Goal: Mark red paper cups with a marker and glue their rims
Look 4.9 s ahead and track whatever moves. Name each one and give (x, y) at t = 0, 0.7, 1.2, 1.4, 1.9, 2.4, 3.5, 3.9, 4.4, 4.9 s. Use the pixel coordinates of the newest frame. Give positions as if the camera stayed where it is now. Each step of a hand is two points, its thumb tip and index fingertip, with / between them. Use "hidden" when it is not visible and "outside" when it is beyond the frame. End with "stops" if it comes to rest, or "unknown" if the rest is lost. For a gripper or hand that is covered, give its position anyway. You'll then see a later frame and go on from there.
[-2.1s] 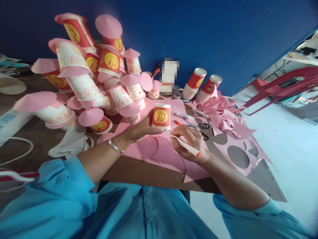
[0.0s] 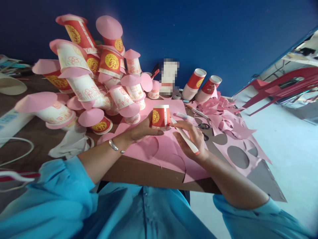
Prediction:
red paper cup with gold emblem: (160, 117) (160, 115) (160, 114) (162, 114) (160, 116) (160, 117) (162, 117) (160, 122) (166, 124) (166, 124)
white marker with red end: (188, 141) (192, 146) (190, 141) (190, 141) (193, 146) (190, 147) (183, 127) (190, 128) (197, 151) (209, 154)
red marker cap: (177, 123) (177, 123) (177, 123) (177, 123) (177, 123) (177, 123) hidden hidden (166, 133) hidden
left hand: (166, 134)/(167, 115) (165, 131)/(165, 115) (162, 129)/(165, 107) (163, 129)/(166, 107) (164, 132)/(165, 114) (164, 132)/(164, 116) (167, 129)/(160, 107) (167, 132)/(158, 103) (171, 137)/(167, 133) (162, 115)/(158, 125)
right hand: (174, 132)/(171, 126) (175, 135)/(174, 135) (173, 134)/(173, 126) (173, 134)/(173, 126) (175, 137)/(173, 134) (173, 138)/(170, 137) (181, 124)/(177, 120) (181, 119)/(177, 116) (173, 138)/(167, 135) (178, 147)/(176, 130)

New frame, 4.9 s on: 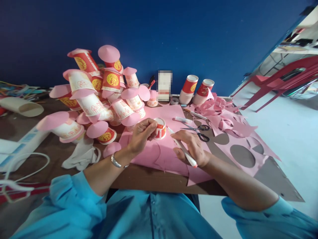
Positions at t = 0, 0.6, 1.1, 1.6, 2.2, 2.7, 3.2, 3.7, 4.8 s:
white marker with red end: (185, 151) (186, 150) (177, 128) (184, 115) (188, 113) stops
red marker cap: hidden hidden (158, 124) (171, 110) (176, 109) (181, 108) stops
left hand: (158, 122)/(156, 131) (160, 125)/(160, 132) (158, 124)/(157, 127) (157, 122)/(153, 114) (159, 128)/(159, 126) (159, 127)/(159, 126) (160, 128)/(161, 121) (156, 126)/(154, 123) (166, 136)/(164, 125)
right hand: (175, 150)/(170, 134) (173, 145)/(171, 140) (177, 135)/(177, 127) (184, 114)/(184, 114) (195, 114)/(191, 113) (197, 115)/(196, 113) (175, 131)/(168, 129) (171, 138)/(166, 139) (165, 142)/(161, 133)

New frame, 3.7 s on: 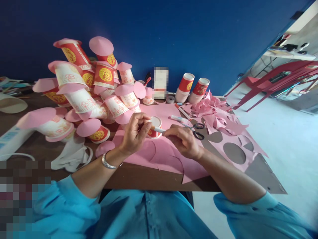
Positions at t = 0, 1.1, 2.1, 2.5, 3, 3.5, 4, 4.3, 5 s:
white marker with orange end: (161, 131) (166, 121) (168, 113) (172, 114) (174, 116) (183, 136) (183, 144) (180, 146) (177, 149)
orange marker cap: (152, 128) hidden hidden hidden hidden (169, 123) stops
left hand: (151, 124)/(149, 122) (161, 135)/(160, 123) (154, 121)/(151, 115) (160, 131)/(160, 114) unknown
right hand: (167, 137)/(161, 137) (161, 141)/(157, 131) (160, 142)/(159, 119) (163, 132)/(161, 119) (166, 133)/(163, 119) (173, 138)/(173, 134) (166, 139)/(168, 141) (163, 141)/(164, 141) (161, 142)/(162, 144)

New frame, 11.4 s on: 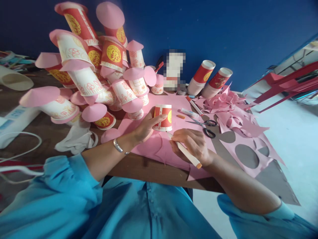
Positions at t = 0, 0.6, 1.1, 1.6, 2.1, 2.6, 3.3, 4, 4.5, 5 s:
left hand: (167, 114)/(165, 113) (170, 116)/(166, 113) (169, 116)/(166, 114) (166, 114)/(165, 113) (166, 114)/(164, 112) (163, 112)/(166, 112) (167, 115)/(167, 114) (165, 115)/(166, 113) (161, 110)/(160, 109) (164, 111)/(165, 111)

